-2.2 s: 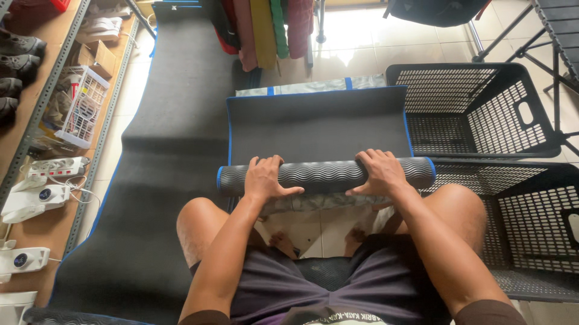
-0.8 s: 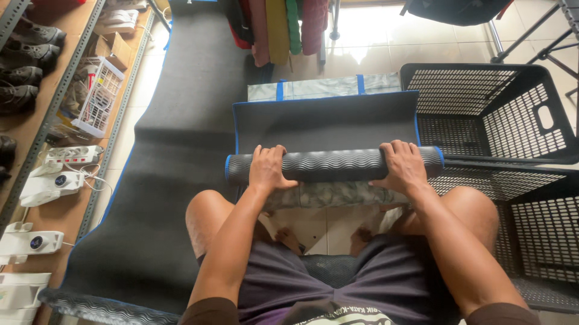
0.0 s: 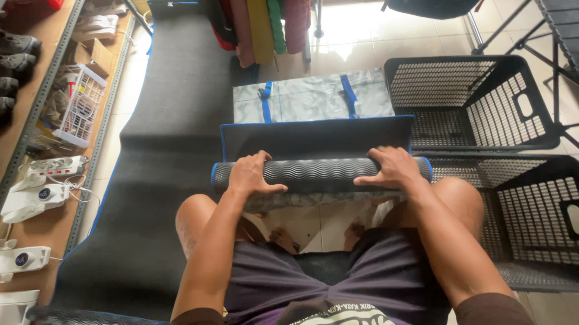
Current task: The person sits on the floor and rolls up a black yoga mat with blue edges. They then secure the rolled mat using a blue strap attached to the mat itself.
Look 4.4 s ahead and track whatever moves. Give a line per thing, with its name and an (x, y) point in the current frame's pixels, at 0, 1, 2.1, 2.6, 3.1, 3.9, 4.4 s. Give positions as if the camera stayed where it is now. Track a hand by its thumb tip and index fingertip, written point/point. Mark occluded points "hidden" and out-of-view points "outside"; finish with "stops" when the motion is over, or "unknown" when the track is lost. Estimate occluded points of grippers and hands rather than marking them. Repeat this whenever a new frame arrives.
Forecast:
black yoga mat with blue edges and straps: (320, 169) (317, 162) (318, 146) (318, 138) (317, 136) (318, 172) (312, 167)
left hand: (285, 190)/(267, 161) (292, 179)/(268, 155) (295, 152)/(270, 136) (297, 131)/(270, 133) (296, 126)/(273, 127) (280, 201)/(272, 167) (309, 191)/(304, 146)
right hand: (355, 181)/(369, 159) (351, 162)/(364, 143) (347, 134)/(364, 128) (345, 139)/(363, 124) (342, 133)/(359, 113) (359, 190)/(371, 162) (347, 186)/(363, 160)

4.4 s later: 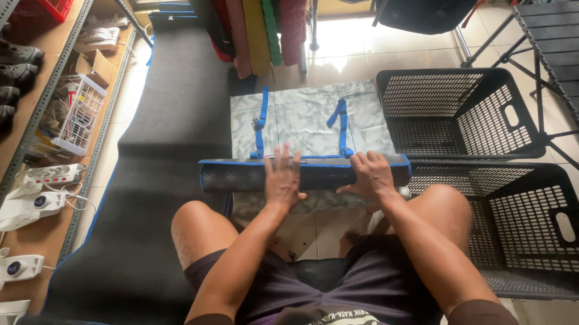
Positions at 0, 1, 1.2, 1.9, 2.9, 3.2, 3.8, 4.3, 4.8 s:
black yoga mat with blue edges and straps: (307, 173) (295, 175) (295, 176) (298, 177) (303, 149) (299, 155) (298, 167) stops
left hand: (304, 197)/(298, 153) (317, 186)/(326, 159) (318, 185)/(326, 156) (323, 172)/(341, 160) (304, 172)/(311, 125) (315, 172)/(327, 128) (320, 183)/(336, 144) (322, 180)/(339, 146) (323, 180)/(338, 148)
right hand: (341, 192)/(356, 166) (336, 169)/(344, 159) (339, 172)/(345, 163) (364, 163)/(361, 161) (344, 162)/(335, 166) (347, 176)/(344, 182) (346, 173)/(340, 169) (344, 176)/(342, 171) (345, 178)/(343, 173)

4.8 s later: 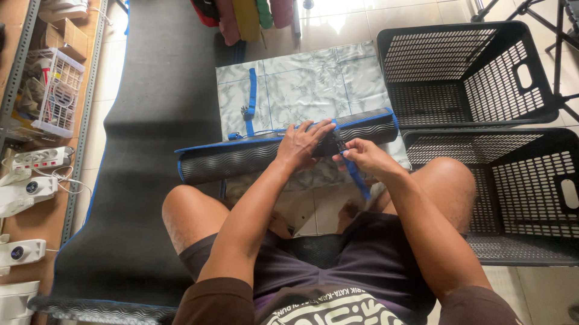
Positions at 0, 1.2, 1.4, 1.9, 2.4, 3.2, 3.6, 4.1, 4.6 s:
black yoga mat with blue edges and straps: (288, 148) (288, 150) (288, 150) (289, 148) (287, 151) (288, 155) (309, 144) (347, 147) (351, 150)
left hand: (317, 158)/(333, 124) (317, 161)/(338, 128) (318, 162)/(339, 129) (317, 161)/(336, 127) (315, 163)/(325, 121) (296, 172)/(307, 130) (235, 177)/(231, 134) (264, 182)/(272, 146) (265, 175)/(273, 149)
right hand: (340, 157)/(339, 151) (337, 150)/(346, 143) (339, 148)/(348, 143) (338, 152)/(344, 147) (340, 154)/(351, 153) (332, 173)/(327, 129) (348, 163)/(345, 119) (303, 174)/(300, 137) (300, 175)/(294, 154)

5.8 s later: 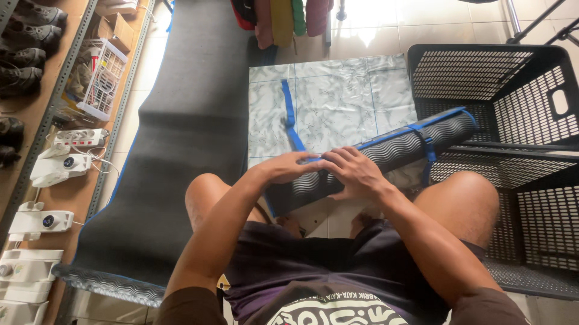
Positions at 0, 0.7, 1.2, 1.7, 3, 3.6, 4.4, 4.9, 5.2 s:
black yoga mat with blue edges and straps: (373, 159) (374, 147) (378, 150) stops
left hand: (326, 161)/(318, 158) (320, 175)/(326, 177) (322, 187)/(320, 188) (319, 182)/(308, 178) (321, 170)/(314, 158) (323, 172)/(314, 159) (321, 171)/(315, 161) (320, 174)/(309, 170) (322, 175)/(310, 174)
right hand: (333, 195)/(318, 159) (332, 171)/(346, 136) (329, 175)/(320, 146) (328, 178)/(317, 148) (332, 177)/(319, 149) (328, 173)/(320, 149) (332, 174)/(319, 150) (329, 176)/(318, 148) (327, 175)/(317, 148)

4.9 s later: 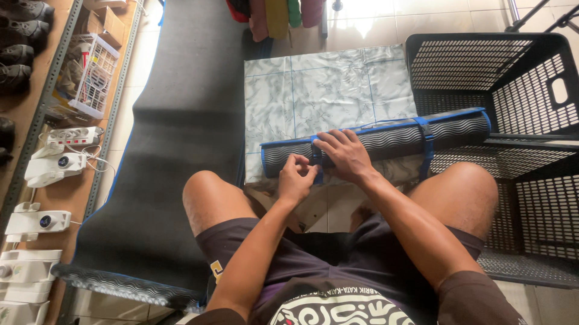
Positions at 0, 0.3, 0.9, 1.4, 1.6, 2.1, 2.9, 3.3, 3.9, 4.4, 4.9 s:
black yoga mat with blue edges and straps: (375, 143) (376, 142) (371, 147) (332, 136) (331, 137) (326, 139) stops
left hand: (318, 168)/(307, 163) (320, 168)/(308, 167) (296, 177)/(287, 139) (261, 161)/(248, 125) (243, 133)/(234, 127) (232, 139)/(220, 132) (230, 138)/(215, 129) (227, 135)/(218, 127) (222, 133)/(217, 128) (224, 135)/(216, 126) (224, 133)/(217, 134)
right hand: (327, 169)/(315, 141) (325, 168)/(315, 141) (323, 172)/(309, 143) (413, 118)/(429, 110) (420, 117)/(444, 108) (417, 115)/(433, 116) (415, 109)/(425, 111) (417, 114)/(430, 115) (415, 115)/(423, 117) (422, 109)/(425, 113) (419, 113)/(433, 117)

